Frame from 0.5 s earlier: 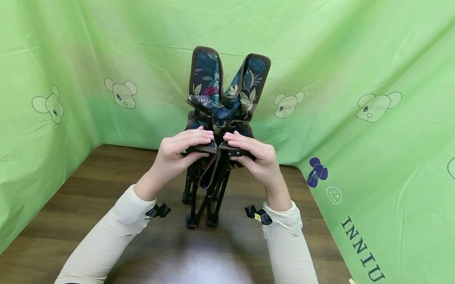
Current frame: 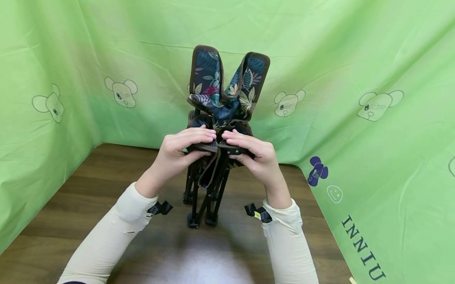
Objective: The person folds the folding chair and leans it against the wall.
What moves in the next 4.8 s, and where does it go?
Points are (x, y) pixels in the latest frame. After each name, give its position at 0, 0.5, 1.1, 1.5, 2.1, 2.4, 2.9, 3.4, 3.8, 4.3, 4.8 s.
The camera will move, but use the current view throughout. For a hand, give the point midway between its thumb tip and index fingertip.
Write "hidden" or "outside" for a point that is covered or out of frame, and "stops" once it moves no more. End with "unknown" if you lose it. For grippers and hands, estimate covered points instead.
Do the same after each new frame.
right hand: (240, 149) (241, 150) (244, 149) (250, 149) (262, 148) (272, 148) (278, 157) (270, 166) (253, 174) (242, 181) (235, 186)

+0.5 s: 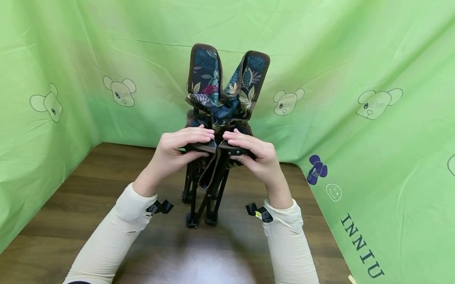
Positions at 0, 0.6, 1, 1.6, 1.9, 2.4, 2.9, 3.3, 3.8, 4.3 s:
left hand: (221, 147) (220, 148) (219, 148) (207, 145) (190, 139) (177, 157) (177, 173) (191, 184) (200, 189) (206, 190)
right hand: (241, 150) (244, 149) (250, 149) (263, 148) (273, 148) (278, 157) (270, 166) (252, 174) (242, 181) (234, 186)

